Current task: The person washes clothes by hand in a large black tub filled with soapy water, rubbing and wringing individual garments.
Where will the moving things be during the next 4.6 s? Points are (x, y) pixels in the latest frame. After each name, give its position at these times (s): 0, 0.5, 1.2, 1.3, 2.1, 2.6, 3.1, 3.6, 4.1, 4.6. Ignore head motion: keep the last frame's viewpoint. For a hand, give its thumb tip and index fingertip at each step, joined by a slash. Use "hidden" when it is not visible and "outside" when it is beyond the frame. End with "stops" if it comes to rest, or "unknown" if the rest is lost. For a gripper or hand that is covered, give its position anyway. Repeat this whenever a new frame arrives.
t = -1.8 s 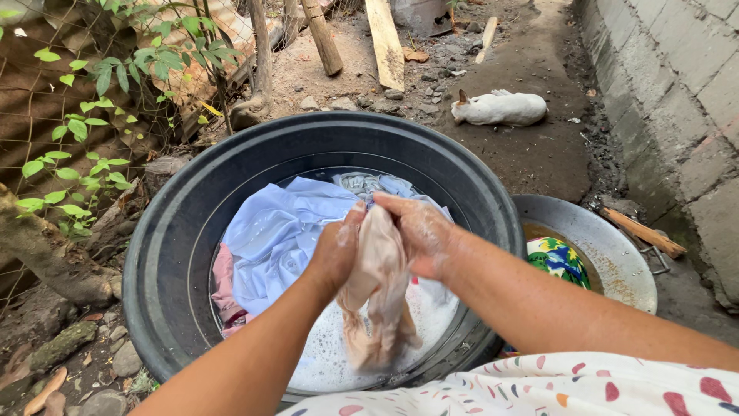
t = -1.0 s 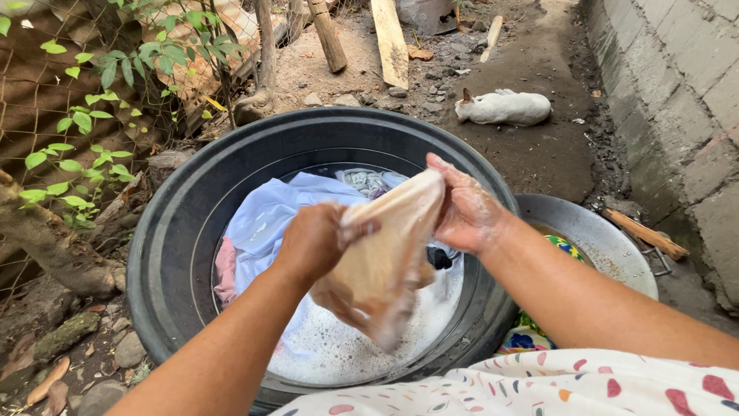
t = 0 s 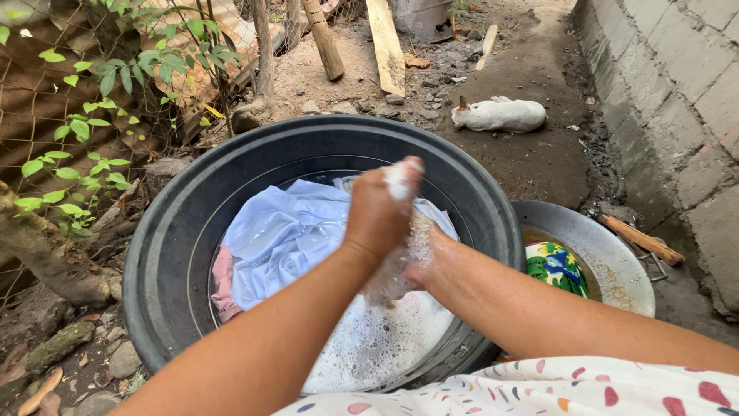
beige garment: (395, 266) (377, 279) (382, 297) (385, 307) (374, 288) (371, 282) (347, 249) (389, 252) (376, 291) (378, 290)
left hand: (418, 164)/(411, 202) (389, 172)/(387, 189) (422, 166)/(413, 196) (432, 171)/(424, 195) (393, 158)/(389, 189) (349, 195)/(350, 208) (322, 126)/(334, 139) (430, 170)/(419, 178) (403, 164)/(401, 199) (407, 161)/(403, 195)
right hand: (384, 183)/(356, 210) (376, 198)/(355, 214) (366, 194)/(346, 219) (368, 195)/(347, 220) (378, 197)/(352, 224) (368, 200)/(354, 221) (375, 244)/(370, 256) (403, 186)/(380, 203) (378, 198)/(358, 218) (377, 194)/(358, 214)

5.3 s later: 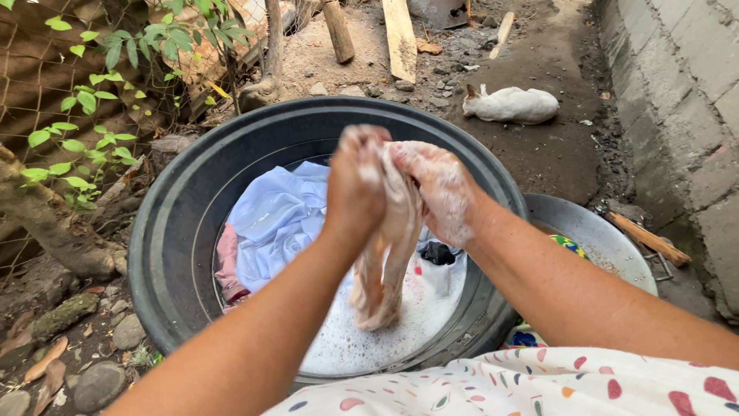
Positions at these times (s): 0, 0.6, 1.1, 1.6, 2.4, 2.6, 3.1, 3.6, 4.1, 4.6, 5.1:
beige garment: (387, 243) (396, 230) (381, 282) (378, 272) (385, 297) (374, 276) (359, 254) (384, 263) (372, 293) stops
left hand: (370, 146)/(380, 147) (395, 206)/(375, 210) (413, 149)/(403, 185) (403, 156)/(388, 184) (435, 172)/(424, 189) (371, 187)/(362, 188) (362, 125)/(363, 140) (447, 161)/(439, 167) (419, 155)/(407, 186) (424, 144)/(414, 176) (428, 151)/(421, 176)
right hand: (396, 154)/(382, 164) (467, 135)/(435, 155) (405, 173)/(358, 209) (390, 185)/(350, 213) (387, 191)/(354, 213) (380, 185)/(364, 205) (378, 214)/(369, 237) (395, 172)/(366, 184) (374, 182)/(350, 200) (373, 173)/(352, 190) (378, 179)/(357, 191)

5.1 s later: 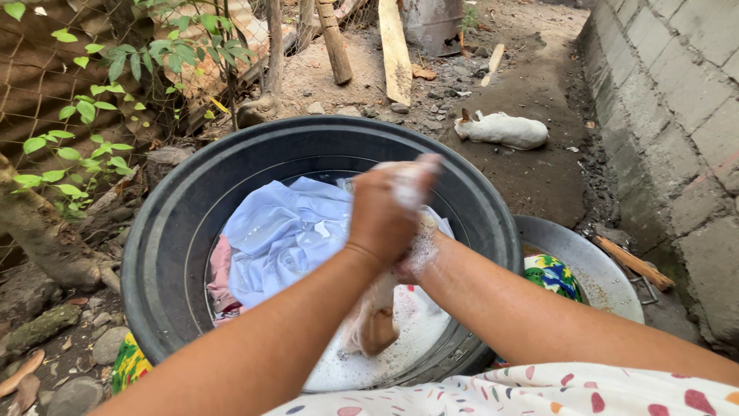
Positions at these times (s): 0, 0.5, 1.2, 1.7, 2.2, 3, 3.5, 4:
beige garment: (375, 303) (374, 299) (373, 307) (372, 313) (370, 316) (369, 312) (368, 327) (367, 324)
left hand: (432, 164)/(424, 188) (432, 163)/(420, 187) (426, 184)/(415, 206) (433, 195)/(424, 207) (422, 196)/(409, 215) (409, 195)/(399, 215) (419, 212)/(410, 225) (409, 211)/(398, 229)
right hand: (381, 190)/(360, 201) (377, 192)/(355, 204) (376, 219)/(354, 232) (387, 203)/(356, 204) (378, 200)/(350, 206) (370, 221)/(347, 238) (380, 216)/(379, 224) (357, 253)/(350, 260)

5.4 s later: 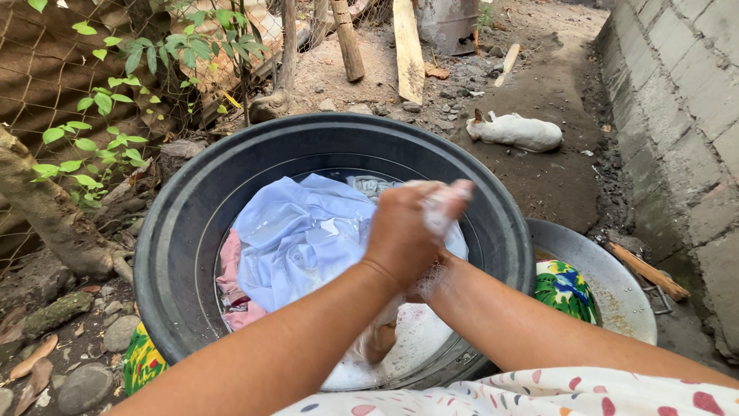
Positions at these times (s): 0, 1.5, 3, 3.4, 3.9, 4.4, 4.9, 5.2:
beige garment: (381, 324) (377, 288) (384, 296) (395, 306) (394, 304) (390, 258) (392, 243) (403, 254)
left hand: (461, 194)/(444, 210) (375, 198)/(368, 194) (429, 169)/(414, 206) (463, 176)/(450, 198) (450, 176)/(442, 192) (388, 141)/(396, 148) (382, 215)/(372, 209) (462, 175)/(444, 179)
right hand: (385, 207)/(362, 216) (391, 198)/(369, 216) (402, 194)/(371, 216) (397, 198)/(375, 218) (408, 188)/(380, 208) (406, 167)/(392, 174) (463, 138)/(444, 163) (421, 177)/(398, 195)

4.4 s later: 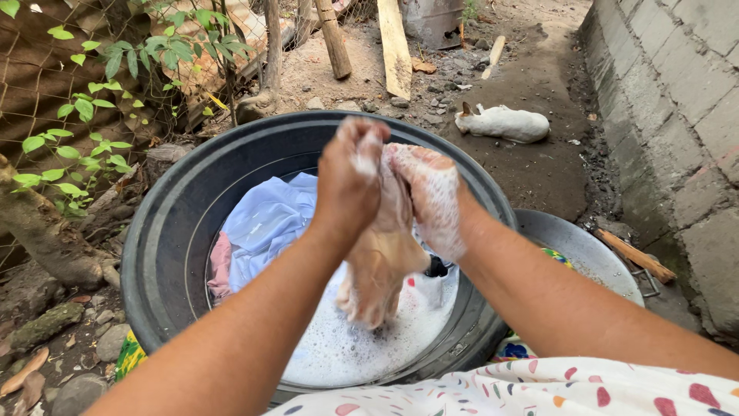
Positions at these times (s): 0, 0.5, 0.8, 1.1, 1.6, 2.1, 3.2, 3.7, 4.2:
beige garment: (379, 248) (381, 234) (392, 244) (379, 288) (386, 269) (384, 275) (362, 233) (383, 244) (369, 294)
left hand: (372, 132)/(381, 139) (370, 207)/(361, 201) (444, 161)/(428, 167) (440, 139)/(424, 180) (425, 150)/(413, 175) (439, 151)/(426, 181) (357, 106)/(366, 118) (394, 173)/(383, 183) (410, 174)/(399, 206)
right hand: (391, 157)/(377, 165) (448, 125)/(430, 151) (408, 167)/(387, 186) (391, 176)/(359, 193) (392, 171)/(359, 191) (399, 167)/(364, 183) (378, 190)/(370, 203) (418, 169)/(401, 178) (372, 203)/(351, 212)

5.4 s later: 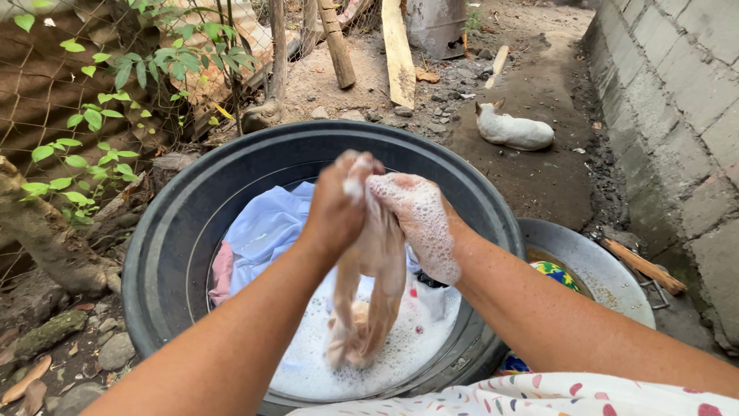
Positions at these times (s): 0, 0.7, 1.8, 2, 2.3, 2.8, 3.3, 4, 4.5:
beige garment: (369, 266) (386, 234) (373, 288) (373, 292) (359, 264) (358, 253) (379, 290) (368, 283) (366, 284)
left hand: (362, 161)/(372, 176) (387, 177)/(377, 170) (435, 154)/(423, 180) (426, 149)/(419, 169) (354, 159)/(355, 174) (365, 148)/(360, 161) (438, 149)/(426, 173) (410, 151)/(404, 174) (401, 153)/(393, 178)
right hand: (371, 186)/(360, 201) (439, 156)/(393, 169) (375, 187)/(357, 191) (396, 182)/(375, 181) (373, 158)/(365, 175) (384, 159)/(375, 181) (395, 150)/(375, 170) (379, 177)/(359, 183) (375, 185)/(357, 191)

